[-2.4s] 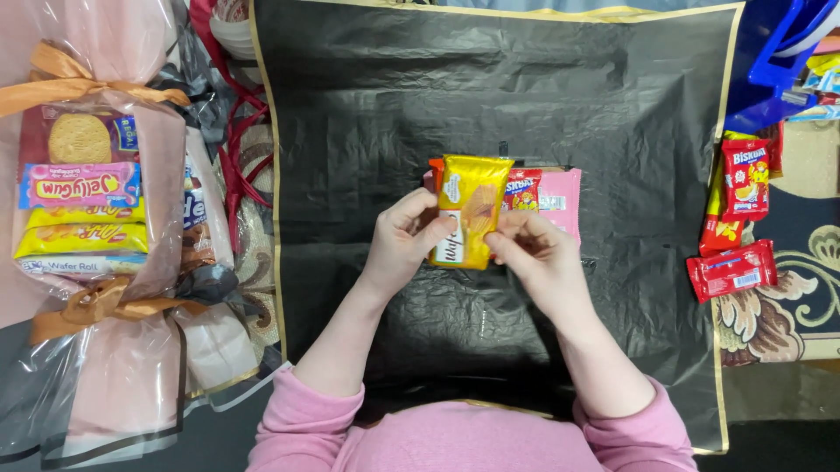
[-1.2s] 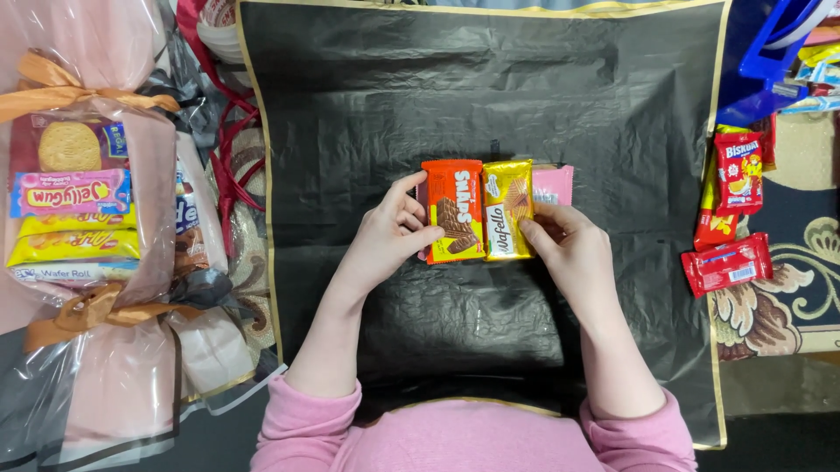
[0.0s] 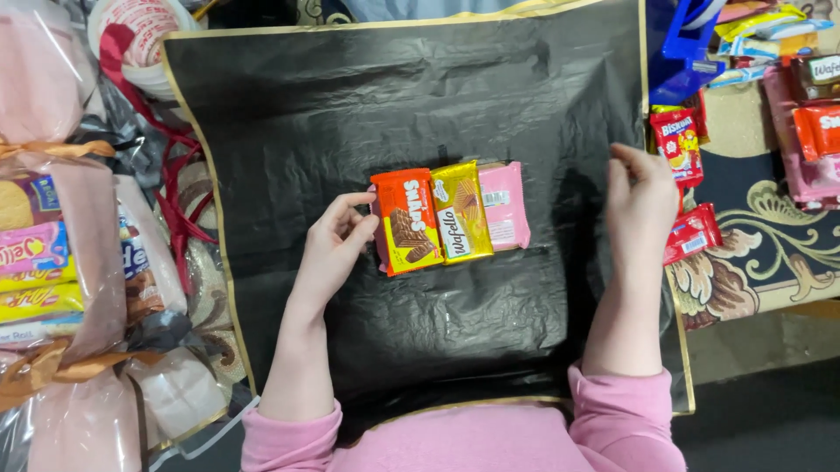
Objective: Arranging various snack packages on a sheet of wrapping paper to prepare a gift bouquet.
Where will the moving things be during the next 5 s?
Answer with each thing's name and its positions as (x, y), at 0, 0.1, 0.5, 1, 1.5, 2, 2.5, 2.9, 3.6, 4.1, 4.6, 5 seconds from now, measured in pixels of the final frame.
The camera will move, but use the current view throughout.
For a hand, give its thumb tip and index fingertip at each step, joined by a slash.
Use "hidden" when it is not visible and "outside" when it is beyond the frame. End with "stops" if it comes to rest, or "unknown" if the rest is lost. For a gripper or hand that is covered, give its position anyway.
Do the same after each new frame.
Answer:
red Biskuat pack: (677, 147) (677, 138) (625, 155) (625, 155) (625, 155) (625, 155) (625, 155) (625, 155) (628, 151) (619, 140) (513, 199) (508, 205)
red Biskuat pack: (690, 233) (690, 233) (690, 233) (690, 233) (700, 233) (695, 215) stops
red and yellow JellyGum packet: (700, 118) (700, 118) (700, 118) (700, 118) (700, 118) (700, 118) (699, 115) (723, 134) (594, 136) stops
left hand: (374, 219)/(376, 200) (371, 218)/(377, 203) (358, 205)/(363, 191) (361, 201)/(367, 189) (363, 204)/(365, 188) (369, 205)/(367, 187) (379, 210)/(372, 183) (380, 210)/(373, 184) (381, 210)/(374, 184) (386, 219)/(378, 178) (390, 227)/(382, 181) (392, 226)/(382, 180)
right hand: (616, 163)/(618, 147) (663, 156)/(676, 138) (654, 156)/(663, 150) (710, 199)/(729, 175) (732, 196)/(730, 192) (693, 158)/(691, 143) (696, 139)/(697, 134) (744, 161)/(756, 144) (617, 157)/(648, 143) (637, 142)/(651, 132) (522, 193)/(534, 180) (517, 203)/(527, 194)

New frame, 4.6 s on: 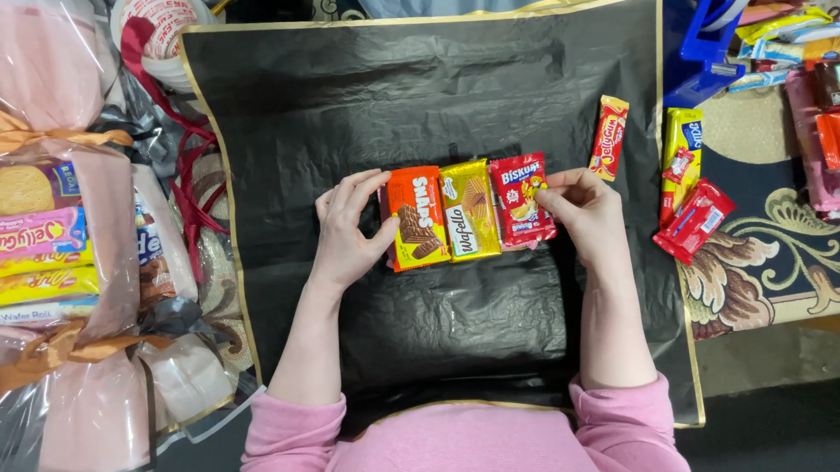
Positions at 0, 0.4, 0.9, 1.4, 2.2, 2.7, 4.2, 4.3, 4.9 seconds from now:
red Biskuat pack: (694, 220) (694, 220) (694, 220) (694, 220) (694, 220) (690, 210) (513, 201) stops
left hand: (397, 224)/(390, 177) (399, 223)/(391, 177) (401, 220)/(389, 171) (484, 259)/(472, 181) (474, 249)/(473, 182) (450, 225)/(447, 188) (472, 253)/(468, 203) stops
right hand: (531, 194)/(543, 181) (525, 204)/(537, 196) (529, 199)/(542, 187) (528, 197)/(538, 184) (553, 190)/(554, 179) (661, 213)/(721, 211) (523, 211)/(535, 189) stops

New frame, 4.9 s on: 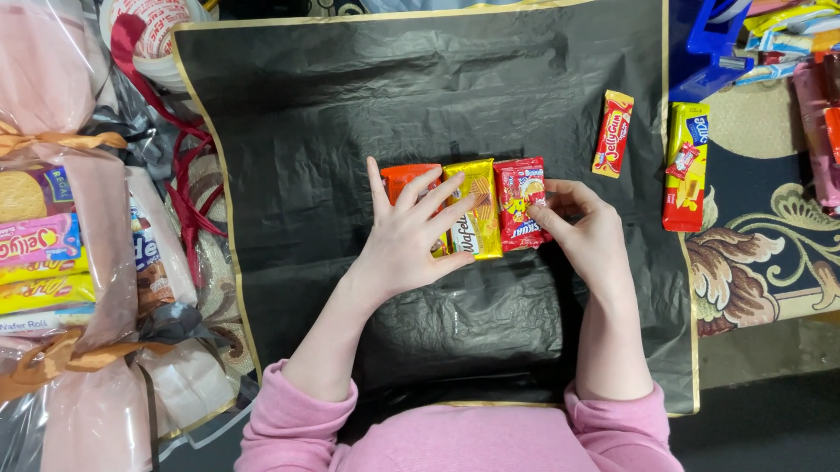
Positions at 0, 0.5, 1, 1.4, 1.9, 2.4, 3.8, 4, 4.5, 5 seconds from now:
red Biskuat pack: (520, 205) (520, 205) (564, 187) (569, 183) (532, 201) (522, 205) (519, 198) stops
red Biskuat pack: (522, 203) (575, 182) (595, 158) hidden hidden hidden hidden hidden hidden hidden
red and yellow JellyGum packet: (613, 134) (613, 134) (613, 134) (613, 134) (613, 134) (613, 134) (615, 133) (613, 130) (615, 130) (486, 178)
left hand: (476, 257)/(476, 201) (478, 260)/(475, 203) (477, 262)/(476, 205) (478, 262)/(475, 205) (476, 263)/(478, 203) (478, 263)/(477, 203) (427, 206)/(430, 172) (421, 209)/(425, 171) (425, 236)/(418, 173) (422, 199)/(422, 162)
right hand: (528, 210)/(542, 186) (572, 189)/(585, 175) (573, 188)/(588, 175) (573, 189)/(592, 180) (542, 203)/(557, 184) (526, 207)/(538, 184) (616, 151)/(630, 148) (607, 156)/(631, 142) (609, 156)/(621, 153) (505, 201)/(516, 193)

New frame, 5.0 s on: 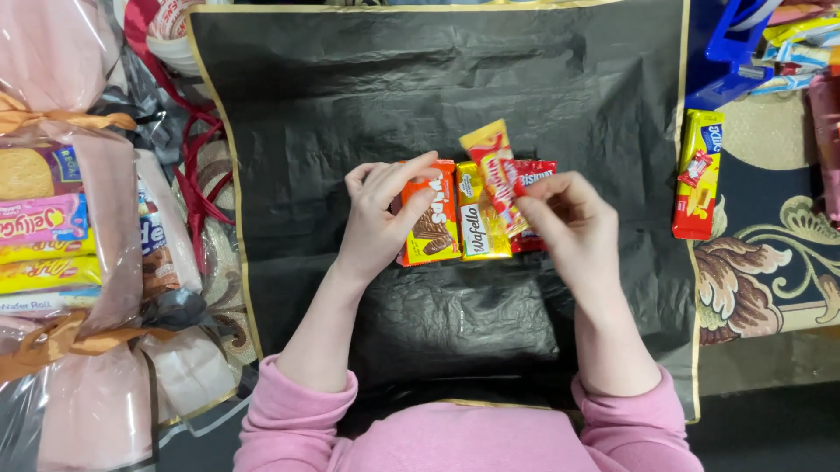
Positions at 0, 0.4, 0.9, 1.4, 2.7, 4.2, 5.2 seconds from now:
red Biskuat pack: (534, 184) (534, 184) (534, 184) (534, 184) (533, 204) stops
red and yellow JellyGum packet: (499, 177) (460, 206) (463, 207) (464, 210) stops
small red candy packet: (696, 169) (696, 169) (696, 169) (696, 169) (696, 169) (701, 170) (698, 196)
left hand: (434, 195)/(436, 158) (440, 188)/(436, 163) (452, 199)/(446, 163) (442, 205)/(431, 152) (430, 237)/(415, 163) (393, 170)/(400, 158) (393, 172)/(400, 166)
right hand: (517, 201)/(528, 193) (462, 259)/(465, 229) (467, 259)/(460, 220) (468, 260)/(463, 218) (524, 256)/(529, 163) (676, 170)/(718, 155) (740, 174)/(748, 169)

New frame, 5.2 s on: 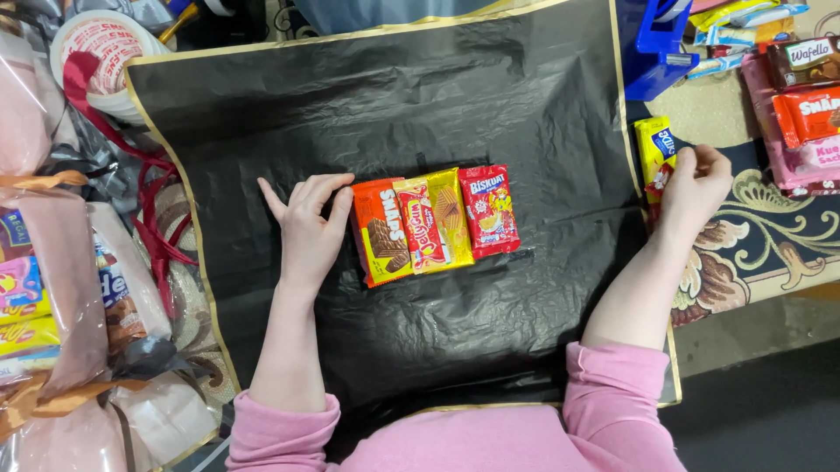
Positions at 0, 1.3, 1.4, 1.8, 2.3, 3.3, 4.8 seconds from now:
stack of pink, orange and brown snack packs: (799, 117) (803, 111) (801, 118) (803, 129) (792, 134) (772, 138) (769, 141)
right hand: (689, 152)/(697, 146) (788, 177)/(811, 175) (812, 179)/(815, 181) (815, 200)/(829, 199) (779, 196)/(775, 192) (729, 173)/(825, 186) (754, 180)/(783, 144)

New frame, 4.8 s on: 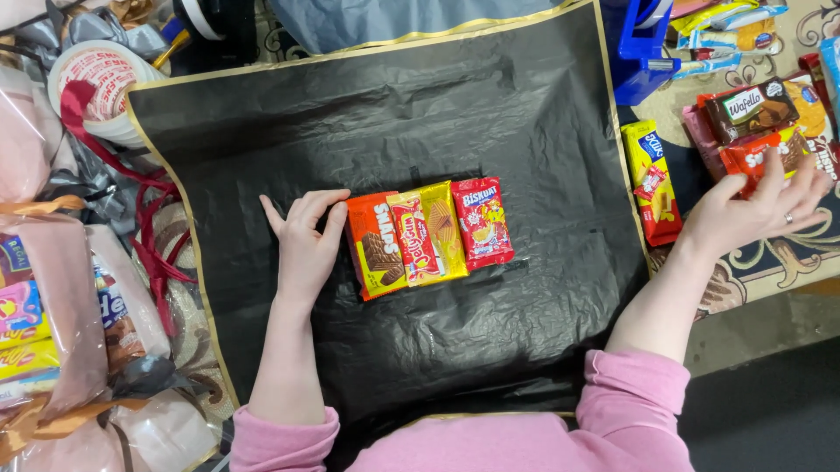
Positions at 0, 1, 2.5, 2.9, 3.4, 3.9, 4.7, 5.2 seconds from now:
long yellow and red wafer bar: (651, 182) (651, 182) (651, 182) (662, 153) (678, 161) stops
small red candy packet: (650, 184) (650, 184) (650, 184) (675, 176) (690, 167) (708, 156) (656, 154) (603, 153)
left hand: (342, 206)/(352, 201) (343, 207)/(352, 202) (343, 208)/(353, 203) (343, 209)/(353, 206) (344, 209)/(354, 204) (348, 211)/(351, 199) (379, 235)/(366, 197) (385, 263)/(371, 195)
right hand: (746, 183)/(773, 147) (719, 165)/(776, 164) (757, 174)/(740, 178) (660, 169)/(669, 153) (723, 164)/(749, 137) (705, 160)/(719, 151) (660, 158)/(676, 136) (443, 296)/(425, 189)

